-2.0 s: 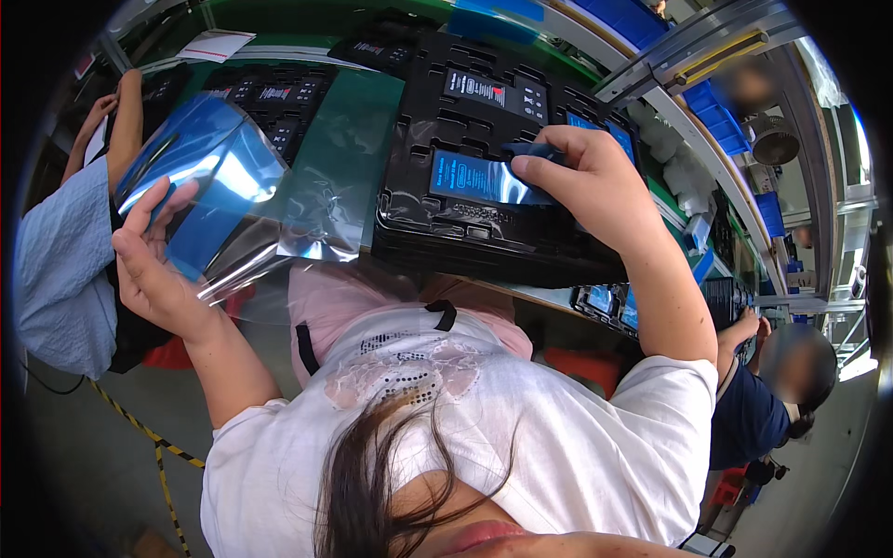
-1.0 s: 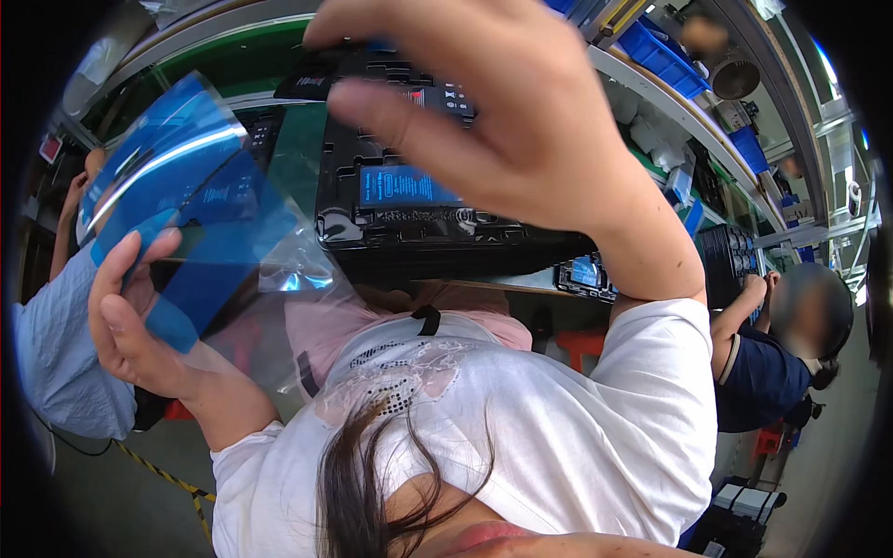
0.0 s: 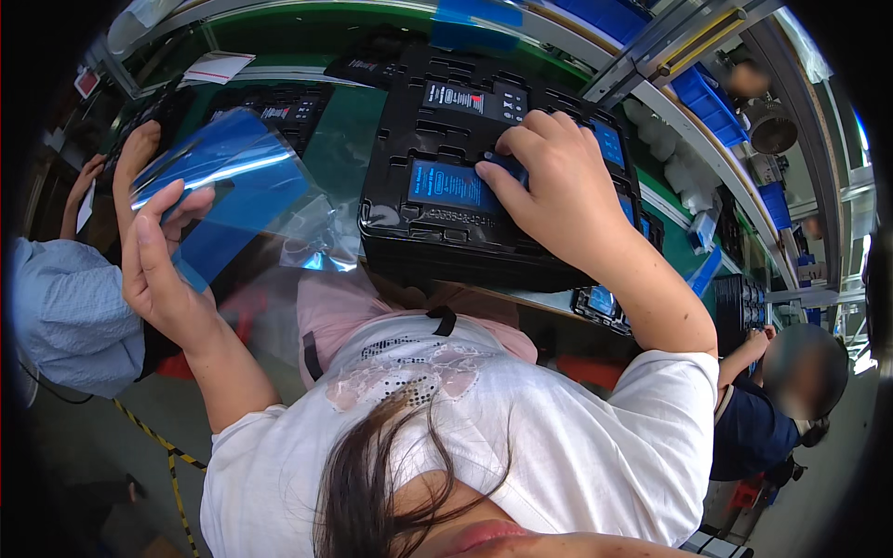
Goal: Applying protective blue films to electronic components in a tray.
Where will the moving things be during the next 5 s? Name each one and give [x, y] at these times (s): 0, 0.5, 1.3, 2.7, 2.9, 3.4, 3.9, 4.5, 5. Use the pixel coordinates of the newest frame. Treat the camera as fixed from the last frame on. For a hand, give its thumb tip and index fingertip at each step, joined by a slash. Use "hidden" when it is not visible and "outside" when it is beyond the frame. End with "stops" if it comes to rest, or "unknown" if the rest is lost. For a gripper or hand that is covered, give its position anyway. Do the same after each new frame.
clear backing sheet with blue films: [240, 202] [254, 201] [261, 198] [263, 195] [267, 200] [262, 207] [257, 204] [259, 202] [281, 198]
blue protective film: [467, 186] [467, 185] [461, 182] [465, 192] [442, 291] [465, 169] [472, 185] [464, 188] [463, 191]
left hand: [137, 222]/[175, 182] [151, 212]/[186, 179] [163, 205]/[198, 175] [178, 199]/[205, 176] [176, 201]/[200, 177] [179, 208]/[206, 187] [175, 207]/[203, 182] [173, 209]/[201, 184] [164, 243]/[194, 191]
right hand: [494, 169]/[510, 156] [502, 178]/[521, 162] [491, 166]/[511, 148] [521, 229]/[521, 217] [526, 290]/[522, 274] [501, 163]/[515, 167] [510, 176]/[521, 176] [507, 183]/[516, 166] [420, 202]/[426, 65]

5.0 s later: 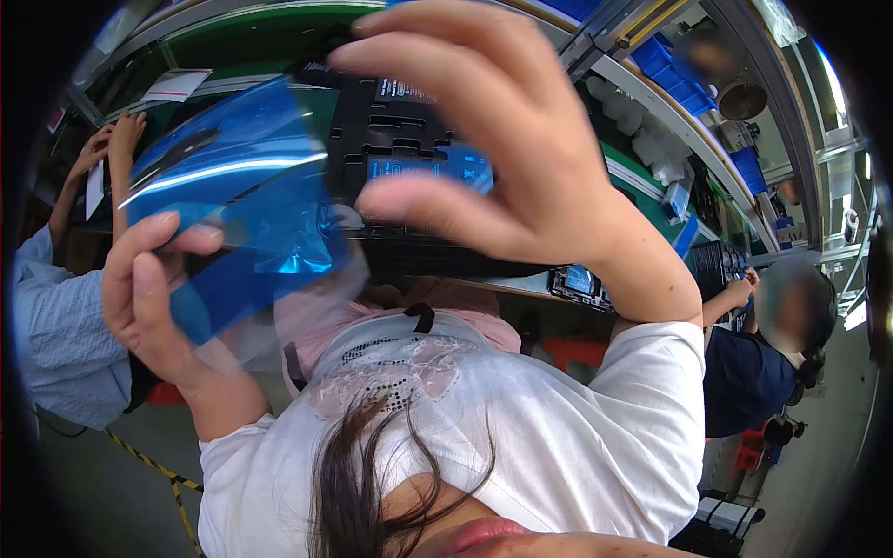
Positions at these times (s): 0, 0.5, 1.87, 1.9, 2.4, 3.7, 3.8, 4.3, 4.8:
clear backing sheet with blue films: [244, 209] [294, 208] [219, 192] [219, 192] [226, 191] [217, 177] [211, 187] [235, 190] [233, 191]
blue protective film: hidden hidden [424, 84] [423, 83] [420, 85] [418, 88] [397, 95] [412, 88] [380, 82]
left hand: [135, 267]/[159, 212] [247, 203]/[269, 197] [136, 211]/[175, 185] [137, 211]/[176, 185] [149, 206]/[182, 186] [148, 196]/[169, 166] [145, 214]/[168, 182] [156, 200]/[193, 180] [165, 198]/[196, 180]
right hand: [377, 199]/[370, 60] [352, 183]/[339, 152] [448, 76]/[463, 84] [449, 79]/[464, 87] [451, 82]/[469, 91] [433, 82]/[437, 71] [420, 88]/[423, 76] [442, 85]/[456, 83] [403, 124]/[423, 111]

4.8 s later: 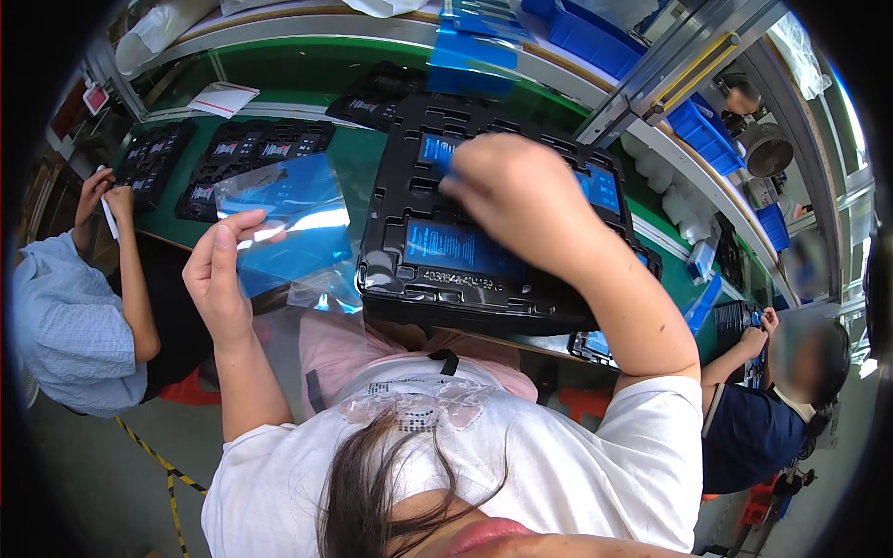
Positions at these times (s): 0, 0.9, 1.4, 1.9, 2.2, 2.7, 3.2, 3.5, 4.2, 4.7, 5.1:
clear backing sheet with blue films: [289, 230] [289, 236] [285, 234] [286, 237] [283, 238] [305, 268] [384, 261] [349, 261] [381, 276] [399, 265] [403, 237]
blue protective film: [440, 153] [469, 147] [468, 151] [471, 152] [467, 152] [474, 149] stops
left hand: [221, 229]/[251, 214] [221, 238]/[252, 224] [221, 234]/[252, 220] [222, 240]/[253, 226] [217, 240]/[248, 225] [180, 295]/[241, 252] [269, 342]/[275, 353] unknown
right hand: [455, 187]/[474, 176] [499, 142]/[511, 154] [499, 144]/[511, 155] [495, 149]/[507, 148] [494, 156]/[513, 147] [459, 202]/[496, 107] [424, 232]/[421, 188] [393, 276]/[385, 220] [399, 298]/[408, 220] [428, 246]/[450, 188] [440, 210]/[463, 162]

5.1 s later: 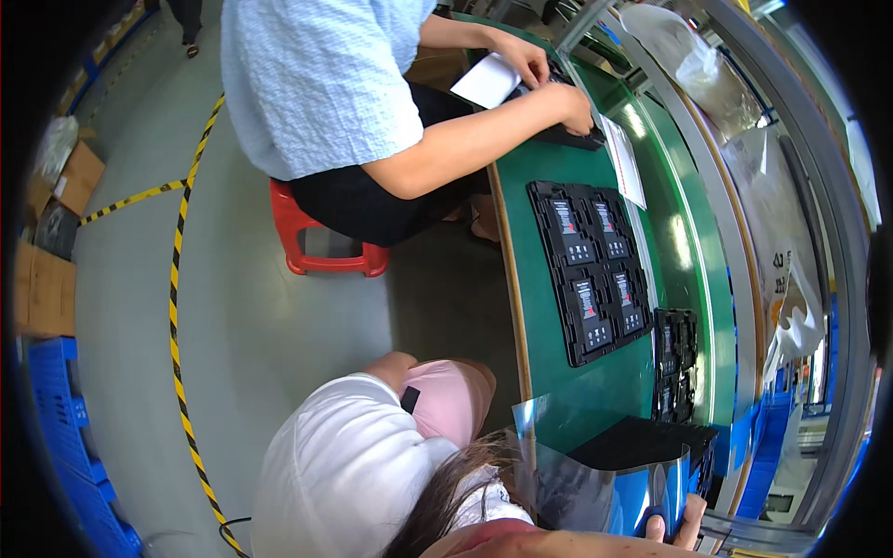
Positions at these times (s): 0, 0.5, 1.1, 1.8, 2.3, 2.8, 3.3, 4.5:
clear backing sheet with blue films: [614, 481] [607, 483] [612, 485] [622, 483] [652, 530] [651, 490] [621, 476] [620, 515]
blue protective film: [649, 549] [649, 549] [649, 549] [649, 549] [649, 549] [649, 549] [649, 549] outside
blue protective film: [687, 494] [687, 494] [687, 494] [687, 494] [687, 494] [687, 494] [687, 494] outside
black plastic tray of batteries: [705, 467] [705, 467] [705, 467] [705, 467] [705, 467] [705, 467] [629, 474] outside
left hand: [417, 370]/[414, 368] [422, 369]/[419, 369] [426, 367]/[423, 373] [420, 356]/[415, 366] [494, 375]/[457, 387] [650, 477]/[656, 475] [614, 477]/[610, 470] [642, 508]/[638, 506]
right hand: [657, 516]/[681, 498] [661, 510]/[682, 496] [657, 512]/[678, 501] [657, 514]/[676, 501] [652, 557]/[701, 533] outside outside outside

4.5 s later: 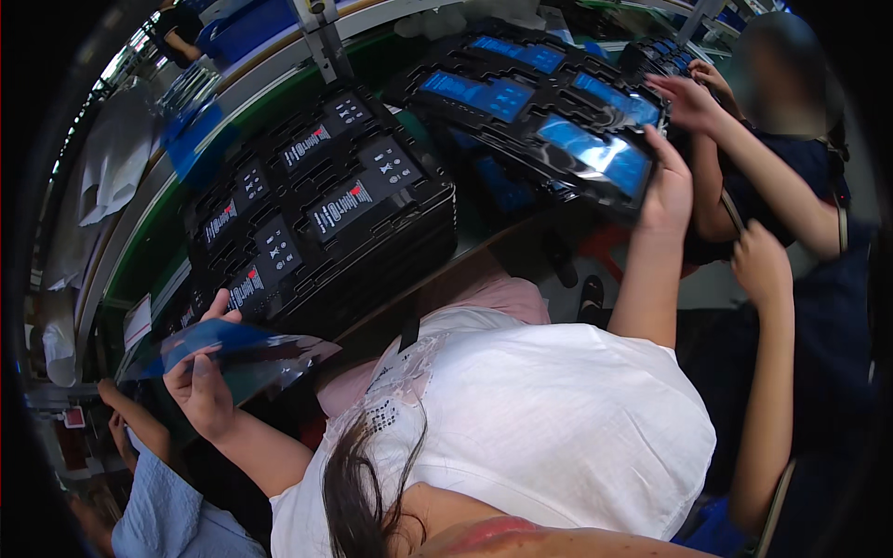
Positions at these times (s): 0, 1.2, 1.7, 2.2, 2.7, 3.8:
clear backing sheet with blue films: [230, 356] [229, 318] [241, 347] [256, 374] [292, 356] [267, 357]
blue protective film: [474, 93] [460, 128] hidden hidden hidden hidden
blue protective film: [519, 53] [509, 110] hidden hidden hidden hidden
blue protective film: hidden hidden hidden [249, 358] [219, 243] [349, 192]
black plastic tray of batteries: [537, 109] [506, 149] [457, 165] stops
left hand: [203, 363]/[214, 347] [207, 343]/[212, 325] [222, 338]/[229, 322] [238, 388]/[191, 334] [240, 362]/[244, 374] [242, 378]/[240, 352]
right hand: [649, 129]/[640, 117] [536, 197]/[562, 231] [270, 323]/[221, 298] [274, 345]/[245, 343] [297, 206]/[281, 191] [349, 171]/[369, 151]

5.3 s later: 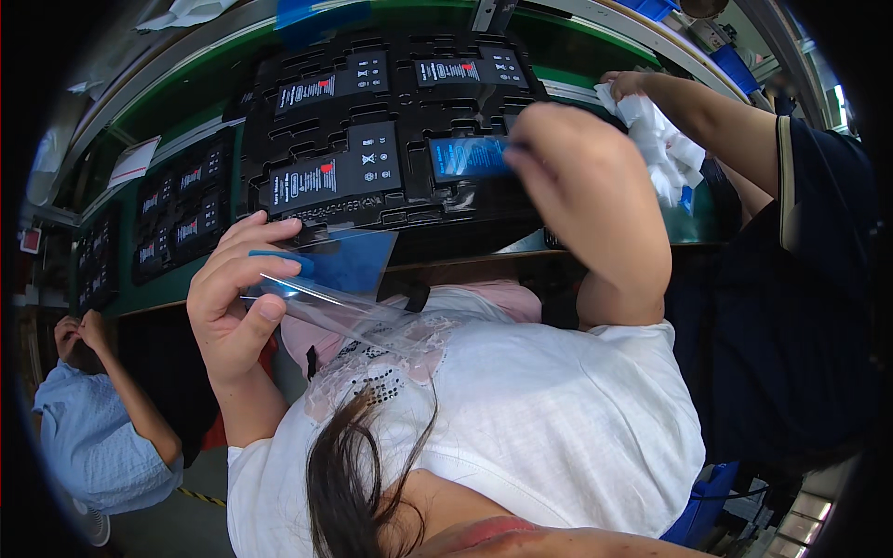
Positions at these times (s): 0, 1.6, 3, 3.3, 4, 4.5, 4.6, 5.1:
clear backing sheet with blue films: [332, 290] hidden [344, 306] [340, 303] [340, 309] [335, 308] stops
blue protective film: [479, 156] [492, 141] [506, 155] [490, 170] [537, 125] [508, 147] [508, 153] [498, 158]
right hand: [517, 155]/[527, 139] [530, 108]/[536, 105] [545, 138]/[556, 123] [546, 210]/[533, 196] [576, 113]/[584, 102] [551, 120]/[555, 111] [542, 129]/[552, 122] [532, 136]/[544, 126]

